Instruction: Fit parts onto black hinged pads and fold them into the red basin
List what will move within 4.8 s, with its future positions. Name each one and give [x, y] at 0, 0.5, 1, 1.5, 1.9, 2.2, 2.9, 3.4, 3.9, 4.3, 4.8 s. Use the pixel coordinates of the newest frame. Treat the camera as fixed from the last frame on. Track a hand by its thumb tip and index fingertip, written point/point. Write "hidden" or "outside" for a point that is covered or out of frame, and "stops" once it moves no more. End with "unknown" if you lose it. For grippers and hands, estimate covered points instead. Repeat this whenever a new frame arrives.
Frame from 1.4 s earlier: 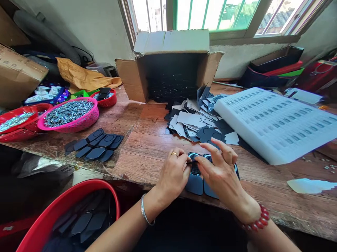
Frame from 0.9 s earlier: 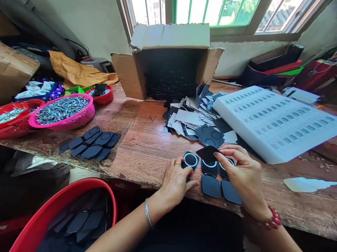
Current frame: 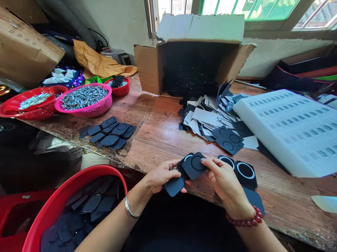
black cover sticker with embossed circle: [195, 165] [191, 168] [192, 169] [192, 170] [192, 171] [193, 170] [192, 168] [192, 164] [193, 164] [198, 167] [206, 178]
black hinged pad with magnet ring: [181, 176] [182, 179] [183, 179] [183, 180] [183, 181] [184, 181] [184, 179] [185, 176] [187, 177] [192, 180] [198, 190]
left hand: [186, 177]/[192, 165] [185, 180]/[194, 170] [185, 180]/[194, 170] [187, 181]/[195, 171] [187, 181]/[196, 170] [189, 175]/[197, 167] [190, 174]/[196, 164] [191, 172]/[195, 161] [194, 171]/[197, 161] [197, 174]/[199, 162] [209, 185]/[207, 177]
right hand: [200, 158]/[201, 162] [196, 160]/[200, 166] [197, 161]/[200, 164] [197, 161]/[202, 167] [198, 162]/[201, 167] [198, 162]/[201, 168] [200, 164]/[200, 168] [202, 171]/[200, 160] [203, 172]/[202, 158] [204, 170]/[209, 154] [207, 164]/[210, 177]

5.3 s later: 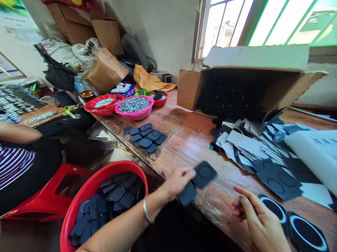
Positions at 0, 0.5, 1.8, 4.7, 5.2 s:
black cover sticker with embossed circle: [204, 174] [145, 127] [154, 130] hidden hidden
black hinged pad with magnet ring: [195, 184] [141, 131] [153, 135] hidden hidden
bunch of black hinged pads: [147, 137] [147, 137] [152, 143] hidden hidden
black hinged pad: hidden hidden hidden [190, 134] [176, 149]
black hinged pad: hidden hidden hidden [208, 147] [198, 163]
left hand: [198, 169]/[195, 182] [142, 127]/[140, 126] [159, 135]/[157, 138] [183, 140]/[199, 140] [170, 157]/[183, 156]
right hand: [237, 196]/[232, 191] [179, 170]/[179, 173] [155, 141]/[155, 137] unknown

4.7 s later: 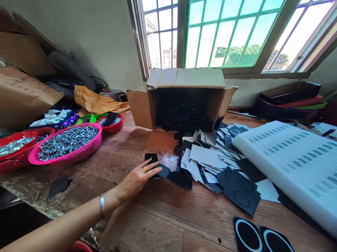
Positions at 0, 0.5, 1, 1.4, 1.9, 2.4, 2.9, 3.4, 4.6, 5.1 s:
black hinged pad: [152, 163] [134, 194] [134, 193] [134, 193] [134, 193] [134, 193] [131, 198] [130, 209] [124, 217] [124, 217]
black hinged pad: [173, 176] [164, 207] [170, 212] [151, 219] [143, 205] [151, 228] [145, 235] stops
black hinged pad: hidden hidden hidden [172, 162] [183, 215] [204, 219] [199, 226] [201, 223] outside outside
black hinged pad: hidden hidden hidden hidden [203, 214] [201, 243] stops
black hinged pad: hidden hidden hidden hidden [191, 196] [184, 208] stops
left hand: [143, 175]/[162, 169] [126, 215]/[144, 203] [164, 207]/[167, 206] [156, 217]/[157, 190] [142, 218]/[144, 188] [147, 213]/[152, 196] [128, 220]/[133, 194] [119, 226]/[125, 210] outside [170, 243]/[169, 251]

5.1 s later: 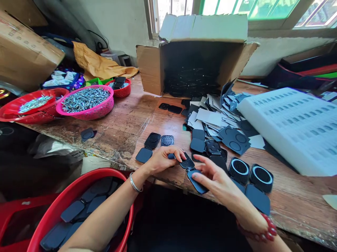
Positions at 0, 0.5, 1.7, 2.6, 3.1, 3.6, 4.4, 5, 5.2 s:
black hinged pad: [167, 146] [165, 153] [157, 154] stops
black hinged pad: [192, 172] [178, 161] [172, 158] stops
black hinged pad: [219, 161] [219, 161] [201, 179] [203, 171] [198, 168] [189, 163] stops
black hinged pad: [204, 146] [204, 146] [204, 146] [216, 133] [214, 119] [207, 178] [212, 178] [214, 172] [210, 175]
black hinged pad: [198, 138] [198, 138] [198, 138] [198, 138] [198, 138] [198, 138] [222, 127] [236, 166] [231, 176]
left hand: [180, 161]/[180, 164] [168, 162]/[170, 150] [175, 172]/[180, 156] [194, 183]/[201, 175] [199, 191]/[200, 173] [188, 174]/[192, 164] [203, 192]/[216, 178] [214, 187]/[201, 163] [212, 189]/[206, 173]
right hand: [195, 168]/[192, 156] [181, 168]/[181, 155] [210, 170]/[200, 170] [217, 139]/[216, 141] [212, 126]/[213, 128] [218, 177]/[211, 182] [217, 131]/[220, 136] [236, 170]/[236, 155] [226, 180]/[236, 168]

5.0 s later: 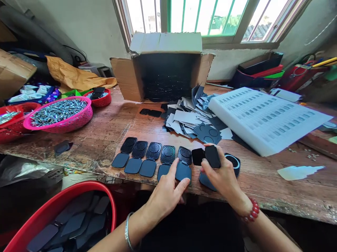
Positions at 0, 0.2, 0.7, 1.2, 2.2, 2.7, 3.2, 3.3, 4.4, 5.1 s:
black hinged pad with magnet ring: [231, 170] [231, 170] [231, 170] [231, 170] [235, 173] [236, 176] stops
black hinged pad: [166, 162] [166, 162] [166, 162] [165, 155] [165, 163] stops
black hinged pad: [206, 156] [202, 166] [195, 167] [194, 166] [198, 165] [197, 161] stops
black cover sticker with embossed circle: hidden hidden hidden hidden hidden hidden [205, 135] [206, 134] [176, 166] [165, 208]
black cover sticker with embossed circle: hidden hidden hidden hidden hidden hidden [205, 129] [205, 128] [164, 163] [162, 145]
white sticker backing paper: hidden hidden hidden hidden hidden hidden hidden hidden [171, 171] [171, 160]
left hand: [187, 178]/[178, 159] [186, 181]/[184, 168] [181, 185]/[191, 170] [175, 170]/[175, 154] [200, 189]/[204, 170] [199, 191]/[206, 171] [180, 178]/[185, 176] [178, 177]/[183, 177] [174, 167]/[181, 166] [172, 153]/[171, 156]
right hand: [204, 159]/[204, 147] [197, 170]/[204, 157] [196, 183]/[197, 166] [194, 182]/[195, 167] [231, 180]/[226, 171] [219, 153]/[216, 153] [209, 142]/[209, 143] [208, 144]/[208, 144] [181, 168]/[178, 166] [188, 206]/[179, 212]

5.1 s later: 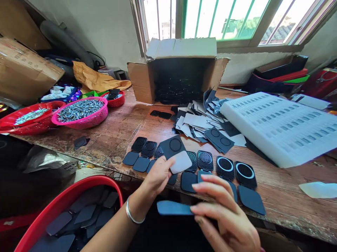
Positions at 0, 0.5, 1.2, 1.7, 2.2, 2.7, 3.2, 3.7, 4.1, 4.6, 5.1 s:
black hinged pad with magnet ring: [226, 176] [226, 176] [226, 176] [226, 176] [226, 176] [226, 176] [226, 176] [227, 177] [229, 176] [205, 183] [191, 200]
black cover sticker with embossed circle: [175, 209] [156, 200] [165, 220] [179, 217] [201, 226] [208, 230] [215, 217] [216, 214] [214, 208] [171, 195] [158, 211]
black cover sticker with embossed circle: [172, 146] [196, 175] [244, 242] outside [255, 194] [263, 179] [254, 173] [253, 175] [252, 172] [229, 183] [203, 187]
white sticker backing paper: [180, 162] [189, 189] [210, 210] hidden hidden hidden hidden hidden hidden hidden hidden
left hand: [182, 155]/[181, 158] [192, 176]/[188, 176] [211, 203]/[206, 204] [218, 193]/[210, 188] [260, 219]/[245, 211] [227, 197]/[229, 172] [232, 196]/[226, 168] [227, 190]/[226, 162] [225, 186]/[221, 155] [208, 184]/[206, 177] [198, 197]/[200, 191]
right hand: [199, 210]/[190, 215] [195, 173]/[189, 171] [251, 206]/[246, 215] outside [280, 233]/[271, 219] [266, 178]/[261, 178] [263, 171]/[260, 172] [258, 173]/[253, 172] [257, 170]/[252, 169] [232, 179]/[228, 175] [203, 183]/[201, 179]

